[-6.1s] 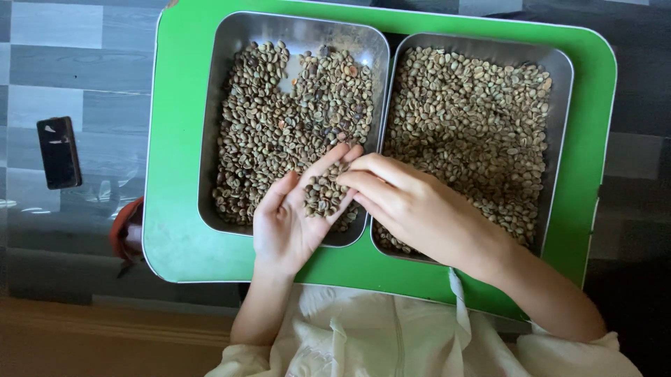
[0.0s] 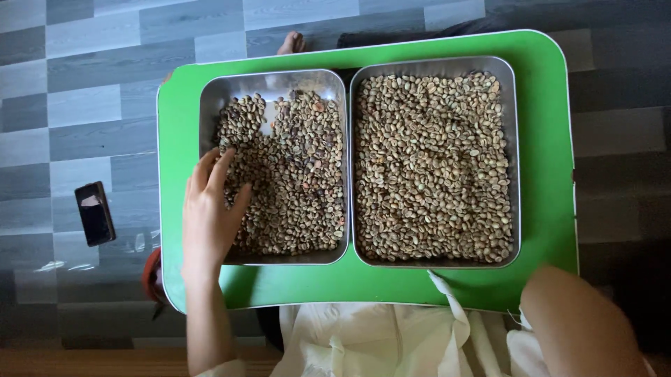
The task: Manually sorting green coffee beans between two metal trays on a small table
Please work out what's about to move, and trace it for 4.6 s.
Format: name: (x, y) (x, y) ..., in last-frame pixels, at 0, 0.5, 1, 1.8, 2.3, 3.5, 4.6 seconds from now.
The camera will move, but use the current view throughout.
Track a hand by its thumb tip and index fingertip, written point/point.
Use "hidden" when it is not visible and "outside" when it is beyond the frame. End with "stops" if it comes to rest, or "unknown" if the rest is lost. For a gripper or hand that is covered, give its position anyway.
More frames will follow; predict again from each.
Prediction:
handful of green coffee beans: hidden hidden hidden hidden (277, 199) (288, 203) (294, 216)
left hand: (246, 187)/(232, 152) (294, 178)/(302, 135) (284, 194)/(298, 171) (263, 157)/(254, 161) (263, 175)/(274, 171) (269, 198)/(296, 163) (273, 192)/(305, 172)

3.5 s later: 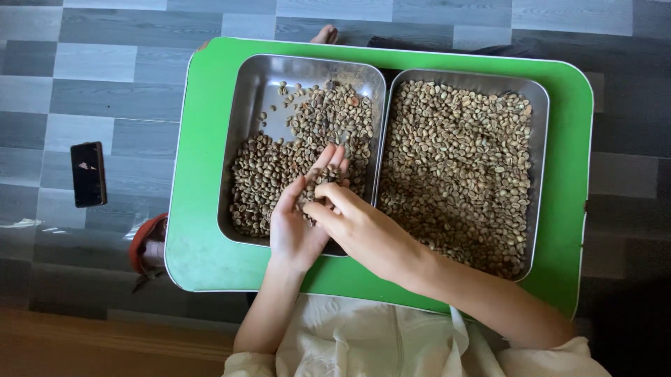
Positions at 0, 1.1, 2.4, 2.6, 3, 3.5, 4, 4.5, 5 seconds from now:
handful of green coffee beans: (319, 186) (322, 201) (326, 207) (326, 208) (324, 207) (325, 197) (327, 199) (326, 196) (327, 191)
left hand: (302, 178)/(332, 149) (306, 174)/(340, 160) (314, 185)/(340, 179) (317, 180)/(343, 174) (308, 184)/(336, 175) (316, 187)/(338, 155) (312, 187)/(341, 155) (300, 183)/(344, 159) (300, 183)/(342, 156)
right hand: (322, 221)/(309, 208) (356, 181)/(322, 171) (340, 197)/(327, 186) (340, 193)/(329, 187) (343, 186)/(327, 183) (467, 126)/(459, 116) (419, 168)/(405, 167) (339, 216)/(327, 211) (326, 222)/(313, 212)

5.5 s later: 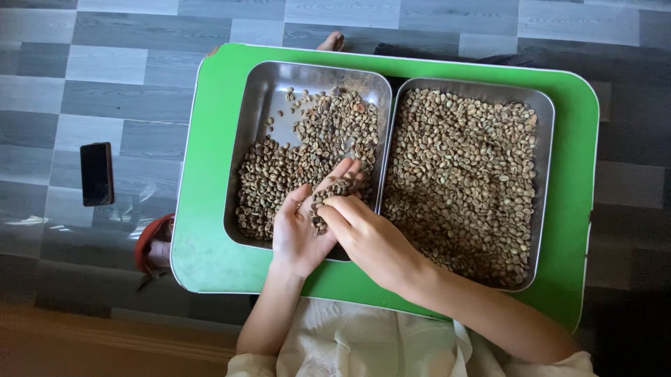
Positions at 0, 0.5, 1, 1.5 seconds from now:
right hand: (339, 221)/(323, 213) (322, 230)/(315, 220) (323, 229)/(312, 222) (329, 226)/(315, 217)

